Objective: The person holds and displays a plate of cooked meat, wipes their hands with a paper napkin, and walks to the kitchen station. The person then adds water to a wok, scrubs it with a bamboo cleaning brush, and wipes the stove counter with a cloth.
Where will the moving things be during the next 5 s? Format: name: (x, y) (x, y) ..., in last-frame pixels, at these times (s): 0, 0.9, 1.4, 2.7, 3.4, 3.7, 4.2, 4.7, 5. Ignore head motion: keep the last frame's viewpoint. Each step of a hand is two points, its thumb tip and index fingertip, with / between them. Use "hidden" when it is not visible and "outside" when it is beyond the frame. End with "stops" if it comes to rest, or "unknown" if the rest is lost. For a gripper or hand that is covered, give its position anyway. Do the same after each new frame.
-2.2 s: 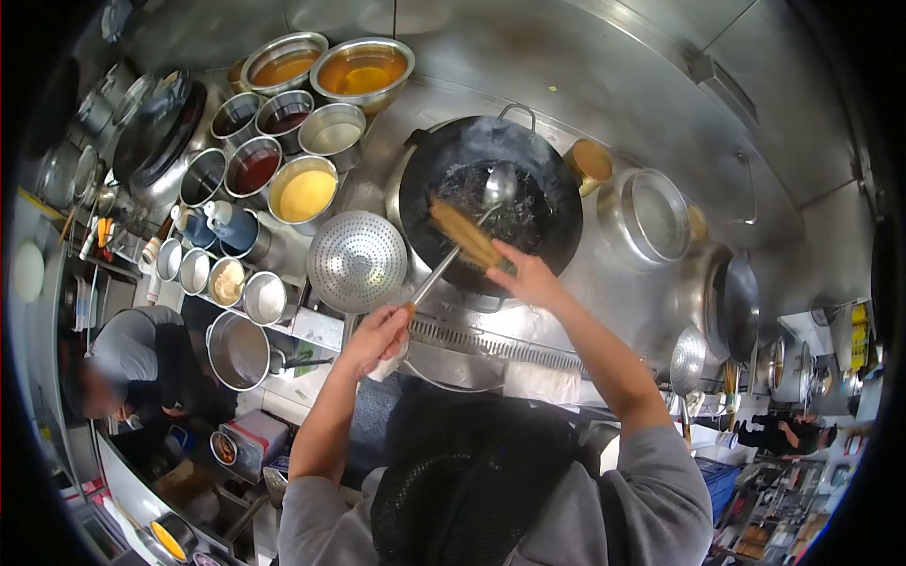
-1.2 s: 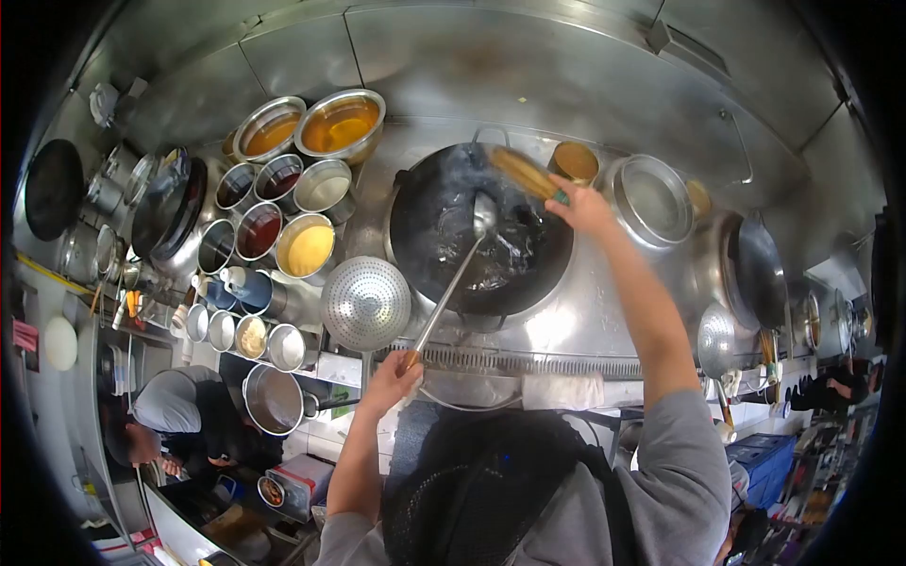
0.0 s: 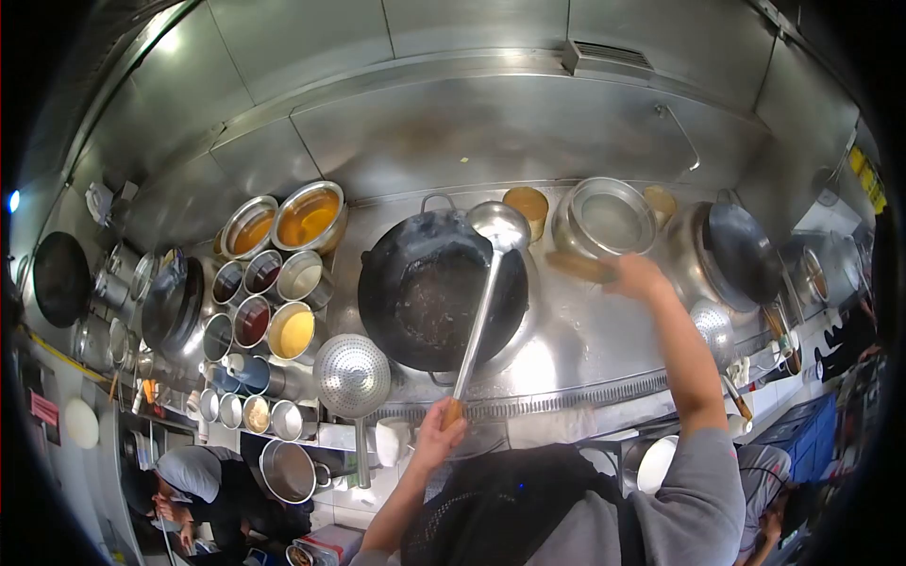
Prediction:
bamboo cleaning brush: (583, 267) (634, 278) (472, 331) (494, 313) (471, 337) (435, 285) (497, 289) (397, 317) (500, 306)
long steel ladle with wooden grip: (481, 308) (560, 365) (525, 365) stops
white folded cloth: (392, 440) (392, 440) (392, 440) (409, 395) (402, 409) (427, 384) (440, 373) stops
left hand: (464, 422)/(454, 399) (544, 439)/(538, 427) (464, 440)/(464, 433) (385, 386)/(412, 380) (387, 400)/(413, 389) (406, 379)/(429, 371) (446, 366)/(442, 360) (436, 368)/(437, 364) (444, 365)/(443, 358)
right hand: (607, 287)/(602, 255) (640, 310)/(648, 285) (503, 331)/(489, 312) (511, 332)/(507, 307) (497, 338)/(493, 322) (453, 306)/(457, 285) (512, 311)/(506, 287) (416, 337)/(422, 320) (520, 323)/(514, 298)

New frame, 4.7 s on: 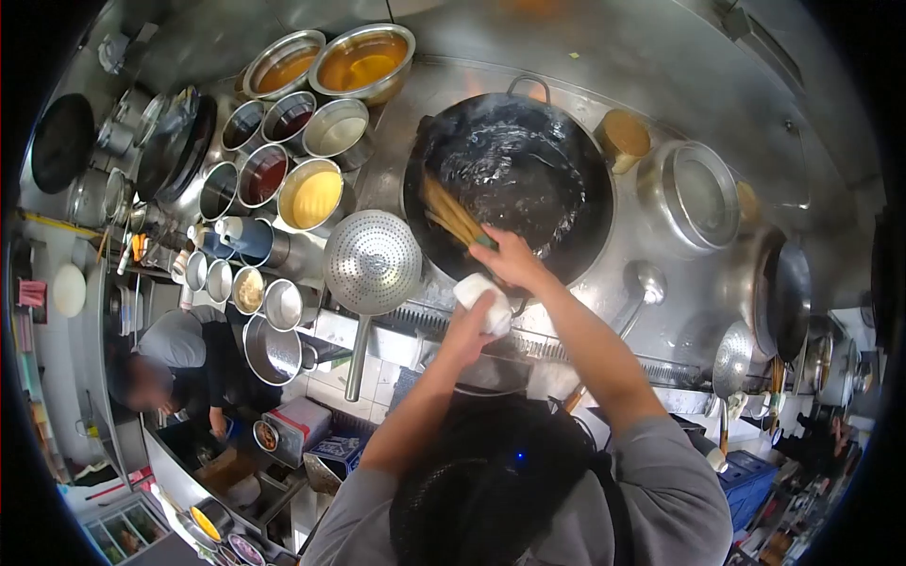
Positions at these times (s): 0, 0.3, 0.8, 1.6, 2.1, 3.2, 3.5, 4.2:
bamboo cleaning brush: (457, 215) (582, 244) (457, 202) (452, 211) (496, 171) (597, 366) (612, 302) (615, 258)
black two-handled wok: (508, 191) (508, 194) (507, 194) (508, 194) (508, 199) (505, 199) (506, 199) (566, 177)
white folded cloth: (484, 301) (488, 296) (487, 302) (483, 302) (485, 303) (493, 311) (503, 327) (549, 332)
left hand: (490, 294)/(489, 287) (497, 291)/(495, 279) (499, 301)/(496, 286) (500, 305)/(493, 286) (500, 306)/(496, 290) (504, 311)/(501, 298) (515, 326)/(508, 308) (559, 335)/(538, 314)
right hand: (478, 250)/(486, 227) (598, 274)/(601, 242) (475, 238)/(486, 212) (476, 239)/(485, 215) (499, 207)/(519, 191) (589, 402)/(615, 376) (604, 354)/(625, 325) (625, 277)/(605, 262)

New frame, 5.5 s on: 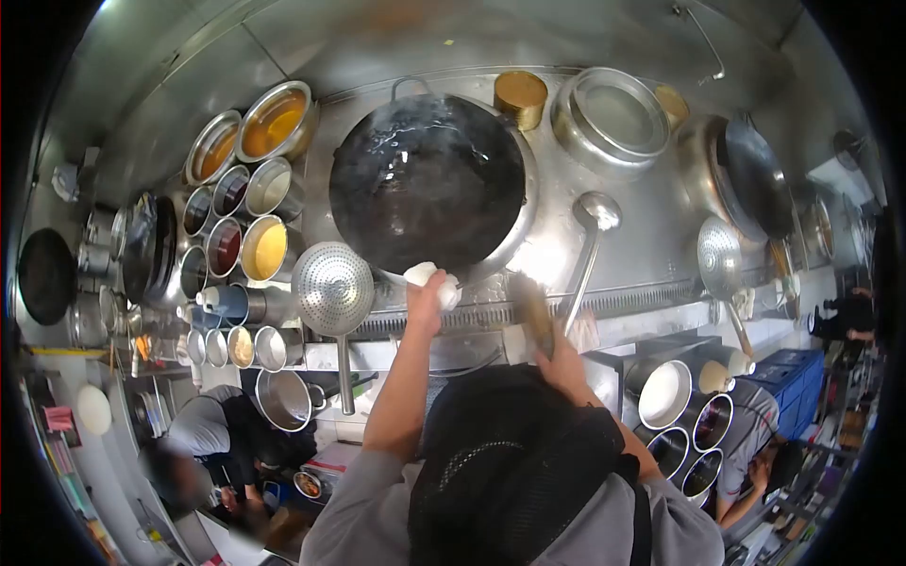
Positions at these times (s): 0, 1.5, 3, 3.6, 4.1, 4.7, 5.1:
bamboo cleaning brush: (534, 314) (509, 225) (393, 210) (540, 276) hidden hidden hidden
white folded cloth: (432, 283) (418, 301) (416, 287) (346, 343) (406, 316) (507, 315) (583, 355)
left hand: (441, 274)/(438, 269) (427, 295)/(406, 281) (419, 272)/(426, 272) (341, 333)/(352, 322) (390, 300)/(399, 277) (486, 316)/(479, 296) (570, 373)/(581, 334)
right hand: (540, 345)/(564, 312) (538, 261)/(526, 224) (387, 229)/(403, 205) (509, 302)/(537, 297) (422, 307)/(437, 285) (516, 322)/(534, 297) (622, 336)/(587, 330)

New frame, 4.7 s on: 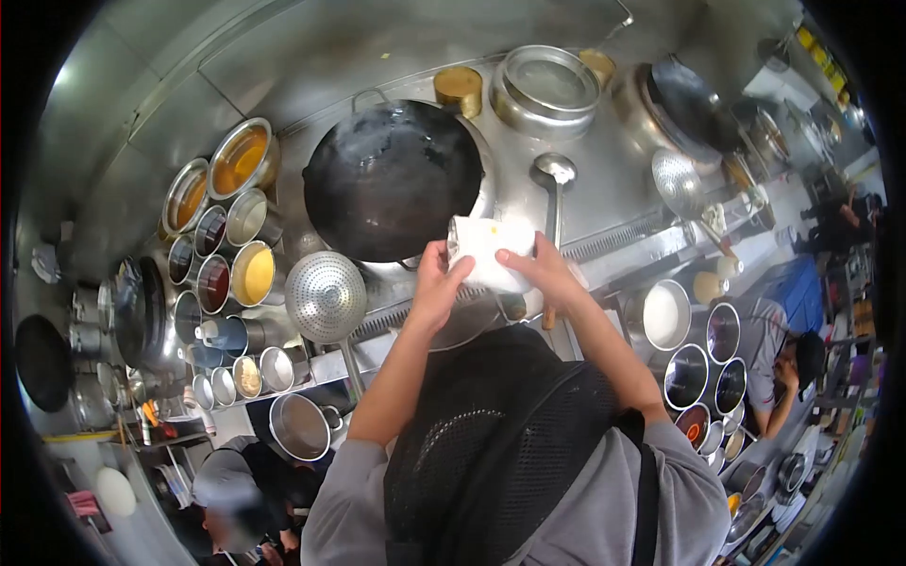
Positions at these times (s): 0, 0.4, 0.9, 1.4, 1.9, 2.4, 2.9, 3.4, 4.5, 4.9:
long steel ladle with wooden grip: (553, 233) (553, 233) (553, 233) (553, 233) (553, 233) (553, 233) (553, 233) (553, 233) (555, 234) (595, 141)
white folded cloth: (491, 253) (565, 267) (587, 270) (584, 282) (516, 309) (521, 369) (556, 391) (538, 405) (384, 343) (396, 329)
left hand: (472, 256)/(462, 244) (564, 289)/(561, 246) (521, 257)/(528, 242) (505, 294)/(509, 275) (507, 308)/(503, 292) (490, 351)/(512, 334) (552, 362)/(586, 381) (527, 376)/(558, 387) (378, 342)/(357, 335) (442, 244)/(424, 226)
right hand: (500, 252)/(511, 236) (599, 241)/(567, 244) (634, 269)/(621, 252) (665, 264)/(659, 257) (533, 316)/(540, 305) (560, 379)/(544, 367) (612, 479)/(625, 423) (634, 416)/(626, 377) (549, 248)/(565, 228) (594, 150)/(601, 141)

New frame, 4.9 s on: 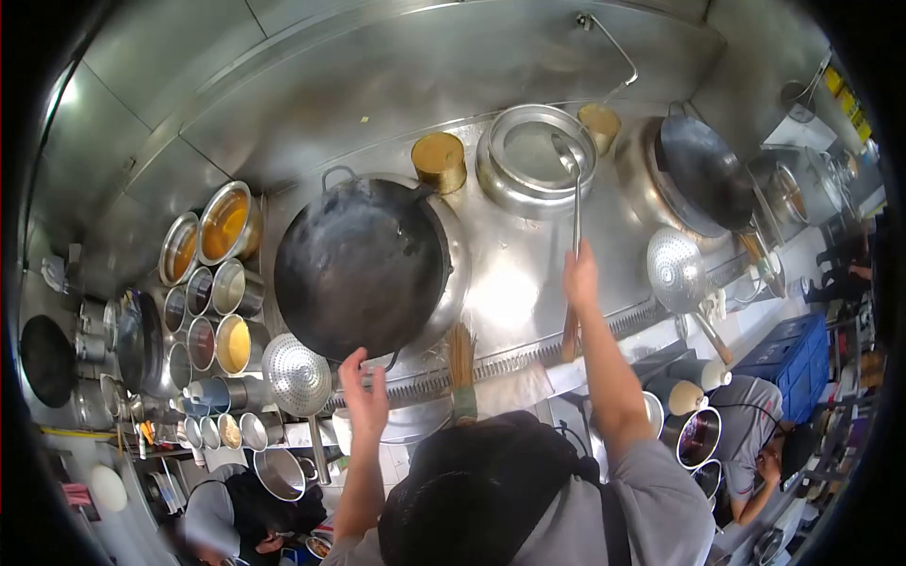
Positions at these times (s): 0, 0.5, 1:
long steel ladle with wooden grip: (576, 238) (549, 172) (555, 174)
left hand: (379, 373)/(361, 355) (400, 389)/(386, 375) (464, 316)/(460, 301)
right hand: (569, 254)/(581, 240) (543, 163)/(541, 166) (550, 174)/(559, 173)

